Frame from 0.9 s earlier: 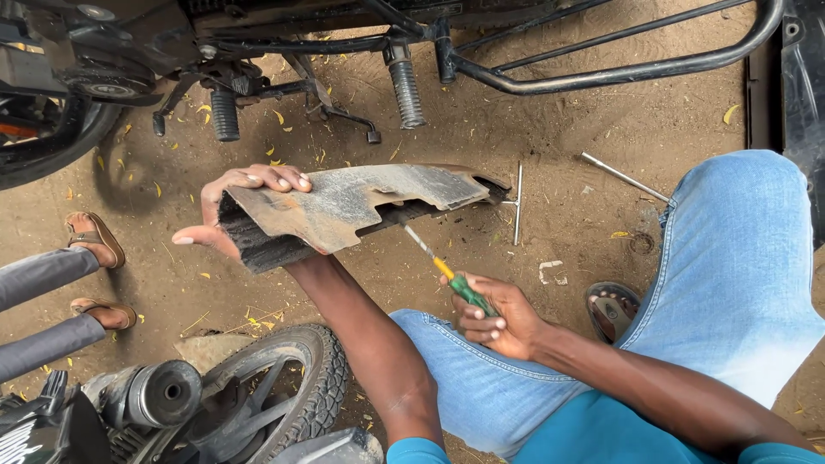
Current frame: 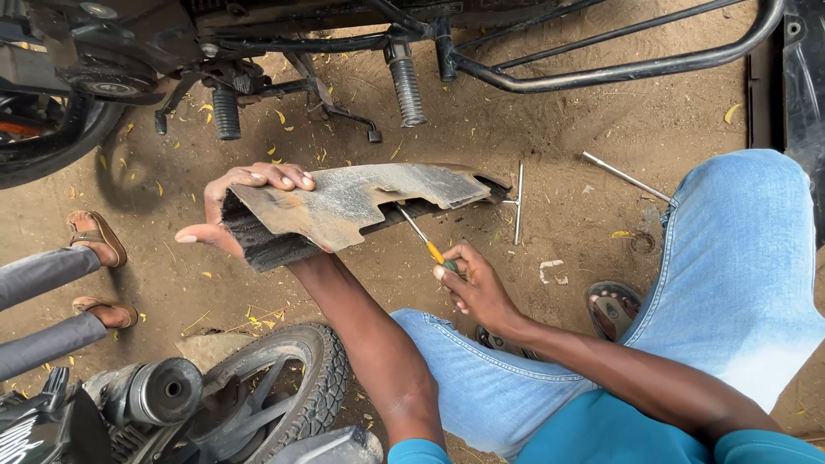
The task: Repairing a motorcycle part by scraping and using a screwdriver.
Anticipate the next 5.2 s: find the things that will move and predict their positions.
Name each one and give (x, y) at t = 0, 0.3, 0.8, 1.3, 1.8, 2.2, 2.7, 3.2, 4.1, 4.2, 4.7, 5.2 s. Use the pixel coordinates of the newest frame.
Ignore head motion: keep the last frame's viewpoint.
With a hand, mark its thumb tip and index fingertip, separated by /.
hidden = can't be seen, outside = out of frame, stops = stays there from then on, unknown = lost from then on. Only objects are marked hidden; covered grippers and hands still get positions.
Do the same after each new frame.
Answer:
dusty grey chain cover: (357, 206) (356, 203) (353, 203) (344, 205) (333, 213) (326, 217) (329, 224) (327, 220) (326, 216) (326, 216) (329, 214) (327, 201)
yellow and green screwdriver: (436, 254) (431, 258) (442, 264) (423, 266) (425, 269) (415, 279) (413, 265) (449, 237) (406, 253) (433, 235) (422, 238) (433, 234)
left hand: (176, 242)/(252, 185) (174, 240)/(250, 182) (171, 237)/(248, 182) (182, 240)/(257, 181) (190, 237)/(265, 181) (191, 238)/(265, 188) (185, 243)/(264, 194) (179, 245)/(259, 195) (184, 240)/(256, 187) (181, 243)/(254, 189) (183, 245)/(254, 192) (185, 230)/(256, 169)
right hand: (437, 272)/(441, 271) (440, 275)/(440, 277) (451, 283)/(451, 278) (438, 295)/(422, 258) (447, 294)/(427, 261) (436, 303)/(416, 271) (433, 293)/(417, 257) (465, 261)/(454, 233) (423, 275)/(409, 247) (451, 258)/(436, 233) (444, 265)/(428, 239) (444, 249)/(434, 221)

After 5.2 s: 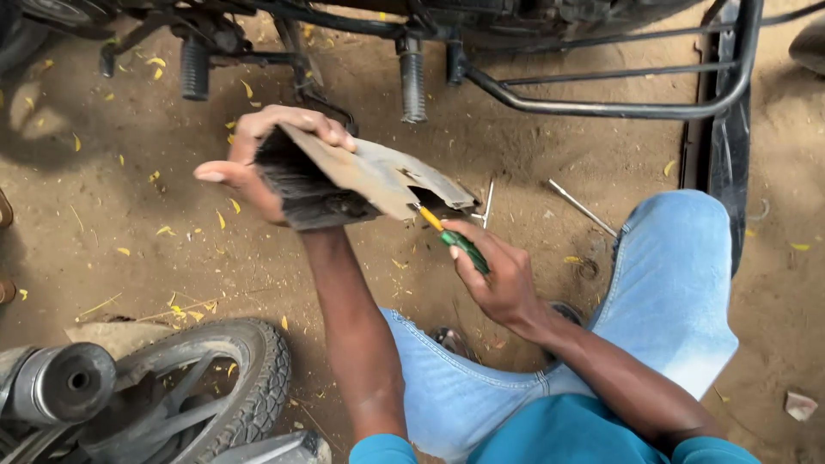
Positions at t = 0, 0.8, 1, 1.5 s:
dusty grey chain cover: (358, 178) (340, 167) (345, 164) (354, 166)
yellow and green screwdriver: (445, 232) (427, 207) (424, 192) (400, 158)
left hand: (187, 184)/(288, 129) (203, 174)/(294, 124) (204, 169)/(299, 121) (223, 171)/(309, 123)
right hand: (453, 248)/(449, 219) (472, 238)/(468, 212) (482, 229)/(456, 209) (461, 200)/(426, 179)

